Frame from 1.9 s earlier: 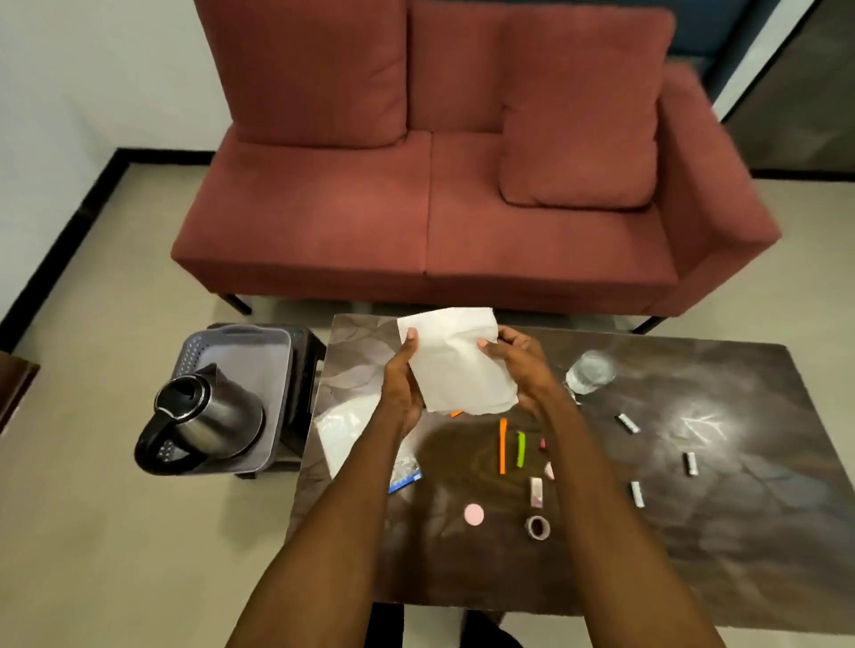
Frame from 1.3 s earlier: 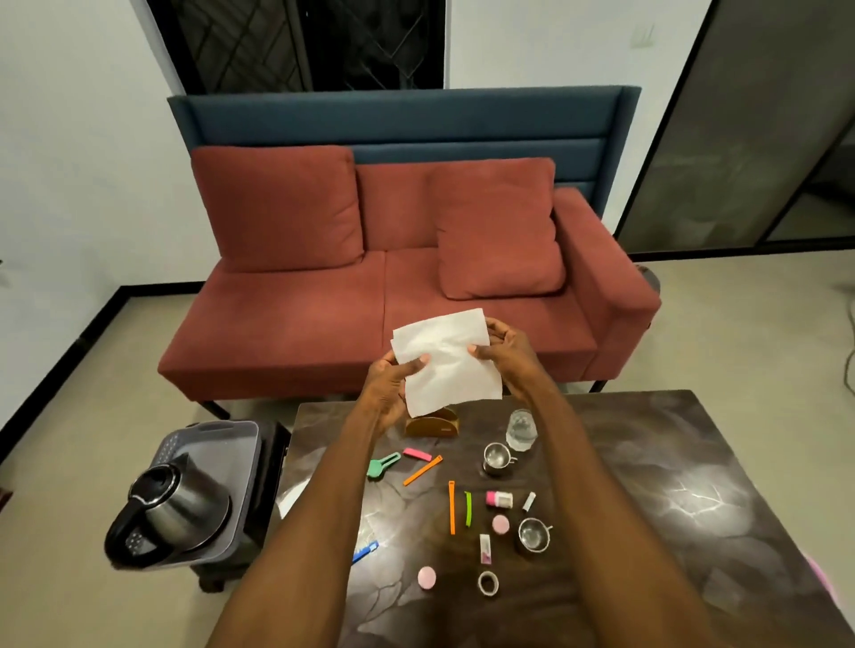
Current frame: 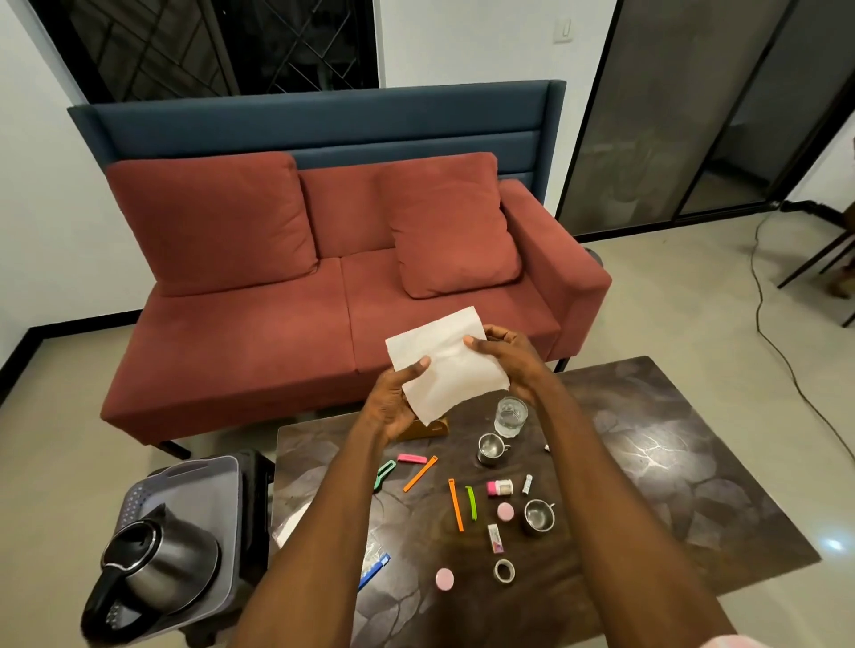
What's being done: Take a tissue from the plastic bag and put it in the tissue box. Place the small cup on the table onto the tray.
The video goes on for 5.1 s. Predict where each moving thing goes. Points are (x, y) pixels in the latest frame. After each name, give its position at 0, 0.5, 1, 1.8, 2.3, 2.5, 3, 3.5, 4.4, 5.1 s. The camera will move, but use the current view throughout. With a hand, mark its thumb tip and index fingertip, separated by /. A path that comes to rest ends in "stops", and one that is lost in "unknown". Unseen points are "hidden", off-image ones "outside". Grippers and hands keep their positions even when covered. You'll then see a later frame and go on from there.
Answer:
white paper tissue: (448, 365) (425, 377) (411, 382) (411, 395) (419, 390) (422, 393) (422, 417) stops
left hand: (435, 366)/(438, 357) (424, 381)/(434, 375) (417, 396)/(427, 380) (392, 384)/(422, 401) (420, 392)/(412, 378) (415, 392)/(414, 387) (404, 410)/(406, 406) (405, 418)/(402, 408) (400, 508)/(398, 489) (434, 580)/(426, 554)
right hand: (464, 344)/(464, 337) (447, 368)/(443, 360) (442, 404)/(423, 384) (442, 401)/(431, 390) (427, 380)/(425, 382) (430, 382)/(421, 379) (437, 405)/(432, 401) (442, 409)/(441, 404) (447, 478)/(442, 461) (487, 547)/(480, 521)

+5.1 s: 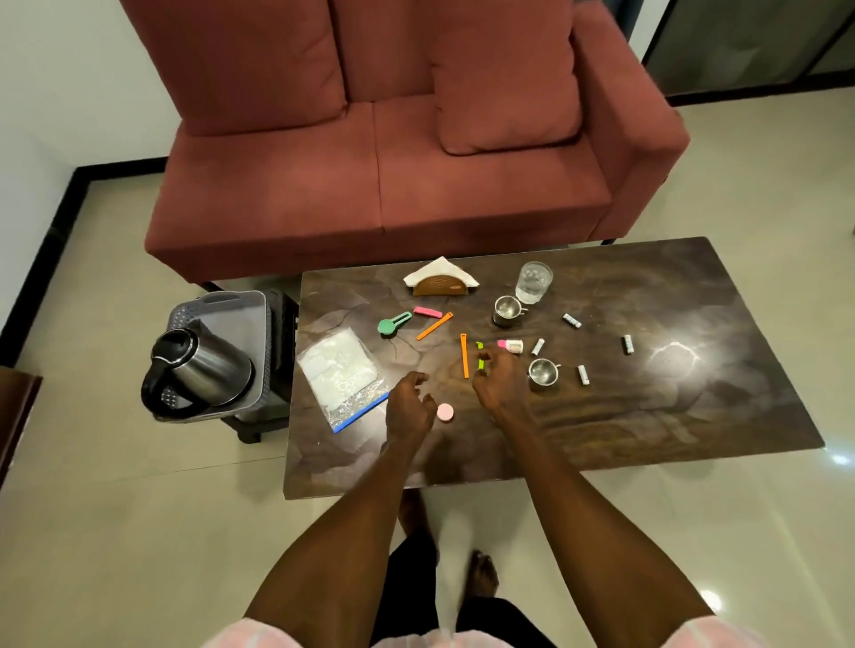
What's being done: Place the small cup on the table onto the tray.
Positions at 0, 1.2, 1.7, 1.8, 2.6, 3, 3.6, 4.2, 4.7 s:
small steel cup: (506, 310) (506, 310) (506, 310) (506, 310) (511, 315) (516, 324) (526, 328) (409, 281) (195, 271)
small steel cup: (542, 373) (542, 373) (542, 373) (542, 373) (540, 366) (542, 366) (557, 359) (453, 283) (240, 270)
left hand: (429, 398)/(425, 378) (469, 355)/(468, 339) (507, 332)/(506, 330) (508, 326)/(505, 322) (529, 318)/(506, 300) (514, 311)/(524, 300) (506, 322)/(509, 323) (393, 292)/(394, 289) (169, 280)/(165, 278)
right hand: (482, 377)/(480, 356) (517, 366)/(519, 355) (556, 367)/(560, 364) (556, 367)/(561, 363) (551, 363)/(558, 371) (553, 364)/(558, 380) (562, 365)/(558, 383) (461, 288)/(466, 305) (247, 272)/(260, 280)

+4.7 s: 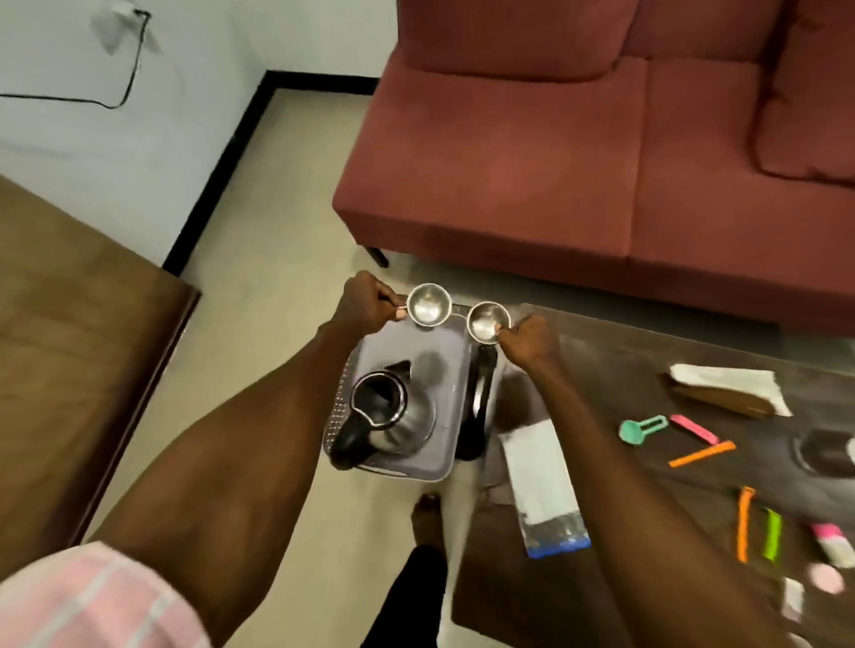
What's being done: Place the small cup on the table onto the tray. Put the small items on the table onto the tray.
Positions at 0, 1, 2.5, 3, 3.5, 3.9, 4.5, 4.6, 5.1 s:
small steel cup: (429, 305) (386, 331) stops
small steel cup: (488, 322) (416, 330) stops
left hand: (402, 318)/(396, 311) (362, 328)/(362, 325) (361, 322)/(357, 324) (395, 321)/(395, 309) (593, 402)/(579, 380) (734, 484)/(711, 457) outside outside outside
right hand: (498, 329)/(508, 341) (425, 336)/(434, 329) (414, 327)/(430, 346) (477, 337)/(476, 347) (644, 409)/(643, 401) (775, 478)/(769, 467) outside outside outside

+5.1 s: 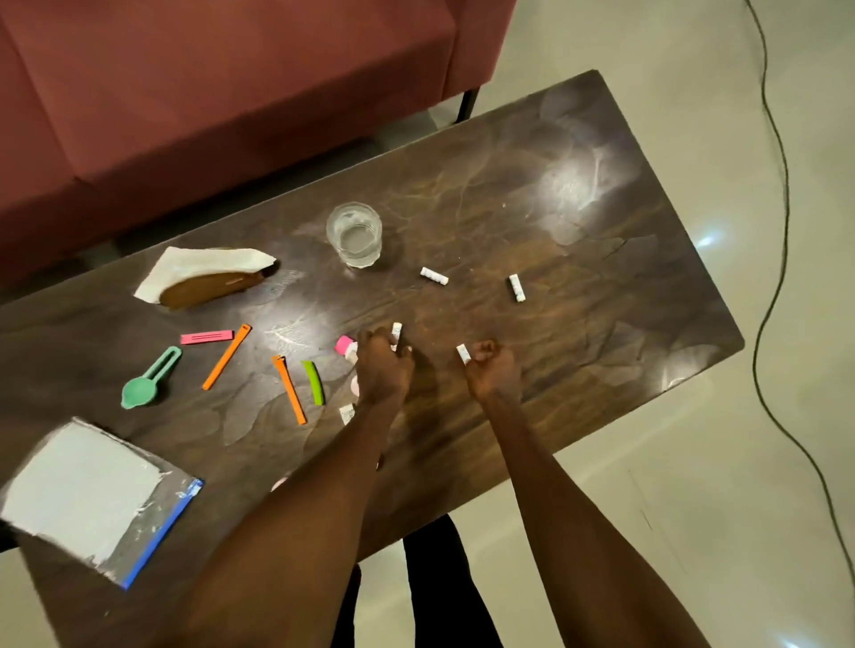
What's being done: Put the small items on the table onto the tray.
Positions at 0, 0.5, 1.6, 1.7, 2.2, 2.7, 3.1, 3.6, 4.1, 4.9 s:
clear zip bag of tissues: (99, 500) (99, 500) (99, 500) (99, 500) (99, 500) (99, 500) (99, 500) (99, 500) (93, 495) outside
small white battery: (395, 334) (396, 330) (432, 308) (438, 304) (430, 316) stops
small white battery: (464, 354) (465, 354) (493, 323) (498, 313) (459, 326) stops
left hand: (409, 349)/(396, 347) (407, 344)/(385, 325) (432, 318)/(428, 309) (437, 313)/(436, 303) (433, 322)/(428, 314) (418, 322)/(409, 314) (281, 305)/(276, 303) (106, 409)/(100, 404) (85, 515)/(69, 504) outside
right hand: (465, 358)/(469, 356) (455, 357)/(470, 350) (487, 322)/(501, 328) (490, 313)/(504, 318) (446, 327)/(469, 325) (443, 325)/(463, 329) (289, 283)/(316, 293) (122, 395)/(135, 392) (117, 504)/(158, 446) outside

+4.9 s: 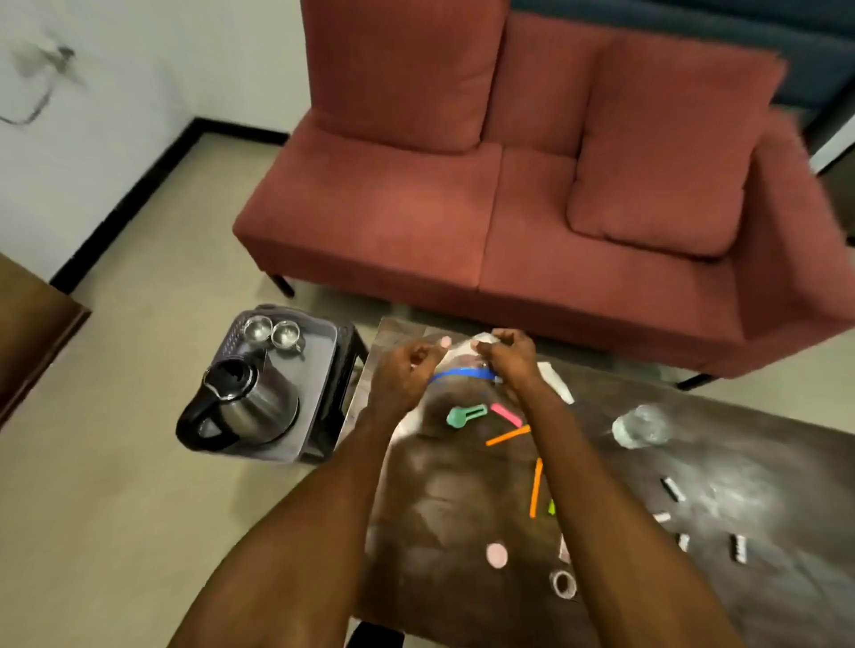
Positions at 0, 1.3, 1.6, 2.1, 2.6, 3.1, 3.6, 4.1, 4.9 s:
clear zip bag of tissues: (452, 371) outside outside outside outside (522, 171) (262, 258) (252, 312) (255, 359)
left hand: (447, 341)/(437, 370) outside unknown

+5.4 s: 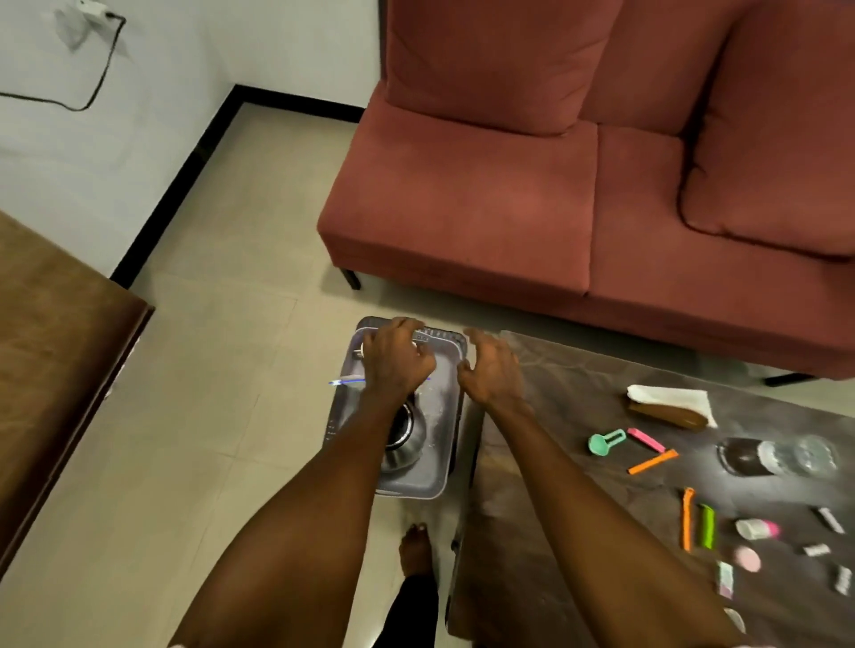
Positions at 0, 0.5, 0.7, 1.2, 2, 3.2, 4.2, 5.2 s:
small white battery: (816, 549) (816, 549) (816, 549) (816, 549) (828, 554) (678, 492) (483, 373) (427, 350)
small white battery: (843, 580) (843, 580) (843, 580) (843, 580) (845, 578) (697, 490) (495, 366) (436, 349)
left hand: (422, 348)/(422, 326) (692, 475)/(679, 440) (831, 578)/(815, 541) outside (841, 560)/(836, 544) (688, 506)/(692, 494) (487, 373)/(485, 378) (423, 347)/(419, 342)
right hand: (463, 363)/(467, 330) (738, 481)/(762, 438) outside outside outside (702, 512)/(707, 486) (501, 364)/(496, 363) (435, 354)/(435, 355)

